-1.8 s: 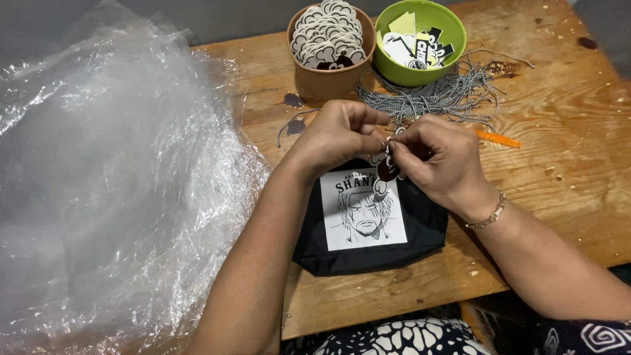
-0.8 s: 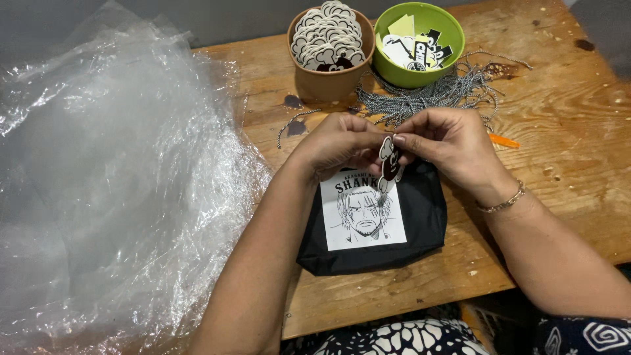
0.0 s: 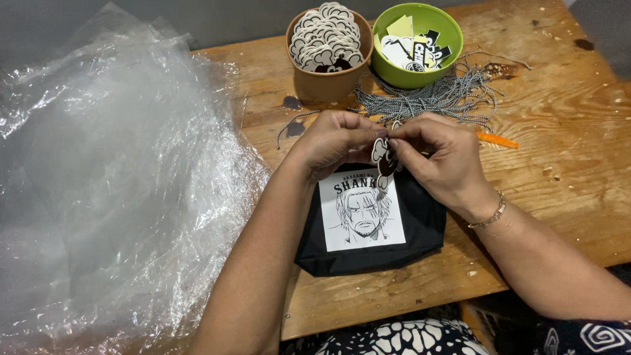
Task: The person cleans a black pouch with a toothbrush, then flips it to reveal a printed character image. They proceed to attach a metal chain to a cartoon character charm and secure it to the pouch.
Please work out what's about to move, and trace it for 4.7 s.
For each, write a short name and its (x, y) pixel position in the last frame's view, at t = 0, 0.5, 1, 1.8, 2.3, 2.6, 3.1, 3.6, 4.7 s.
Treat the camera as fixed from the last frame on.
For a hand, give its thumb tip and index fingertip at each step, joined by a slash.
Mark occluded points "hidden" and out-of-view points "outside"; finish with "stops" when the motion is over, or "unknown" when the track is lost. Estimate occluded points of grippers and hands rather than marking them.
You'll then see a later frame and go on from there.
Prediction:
cartoon skull and crossbones charm: (386, 161) (388, 160) (391, 156) (391, 152) (391, 152) (389, 156) (387, 155) (383, 159) (373, 166)
short metal ball chain: hidden hidden hidden (387, 127) (386, 126) (388, 128) (390, 127) (387, 131) (365, 124)
left hand: (388, 133)/(386, 132) (386, 136)/(383, 133) (386, 138)/(387, 133) (394, 137)/(397, 145) (389, 129)/(391, 140) (399, 153)/(395, 138) (391, 146)/(388, 130) (383, 130)/(383, 133) (361, 118)/(362, 131)
right hand: (394, 138)/(389, 134) (392, 140)/(394, 133) (392, 137)/(391, 134) (395, 135)/(393, 131) (392, 137)/(389, 129) (397, 133)/(398, 122) (394, 139)/(399, 117) (388, 139)/(388, 126) (381, 168)/(376, 157)

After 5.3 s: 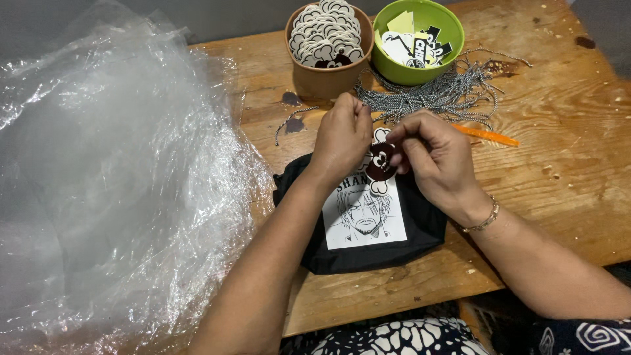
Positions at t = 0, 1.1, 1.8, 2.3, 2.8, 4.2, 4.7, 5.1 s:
black pouch with printed character: (367, 212) (367, 212) (367, 210) (367, 210) (367, 210) (363, 229) (365, 230) (367, 233)
cartoon skull and crossbones charm: (381, 162) (394, 204) (386, 210) (383, 207) (385, 199) (387, 204) stops
short metal ball chain: hidden (390, 169) (373, 169) hidden hidden (384, 149) stops
left hand: (366, 110)/(362, 120) (389, 193)/(393, 174) (369, 154)/(365, 147) (384, 152)/(378, 153) (382, 141)/(378, 144) (380, 148)/(378, 141) (367, 151)/(371, 154) (385, 160)/(374, 156)
right hand: (406, 135)/(394, 140) (393, 165)/(401, 173) (377, 167)/(382, 170) (380, 159)/(375, 159) (384, 150)/(379, 139) (388, 153)/(387, 151) stops

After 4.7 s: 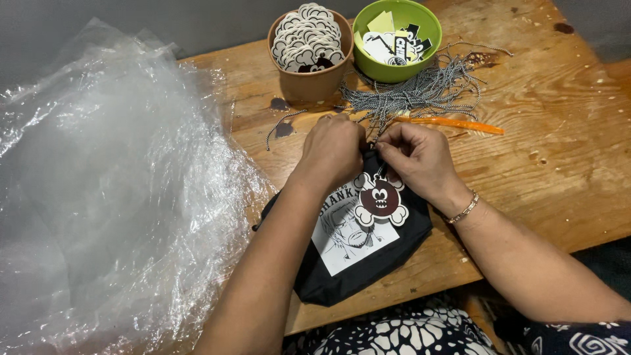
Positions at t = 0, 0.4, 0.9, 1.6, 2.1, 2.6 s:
short metal ball chain: (373, 145) (374, 146) (380, 155) (372, 156) (362, 153) (352, 150)
left hand: (356, 150)/(360, 152) (373, 157)/(362, 154) (370, 152)/(366, 165) (345, 170)/(355, 165) (346, 158)/(344, 159) (351, 147)/(350, 145)
right hand: (380, 148)/(378, 147) (379, 147)/(378, 146) (383, 149)/(380, 147) (377, 154)/(374, 152) (372, 155)/(367, 153) (358, 152)/(355, 151)

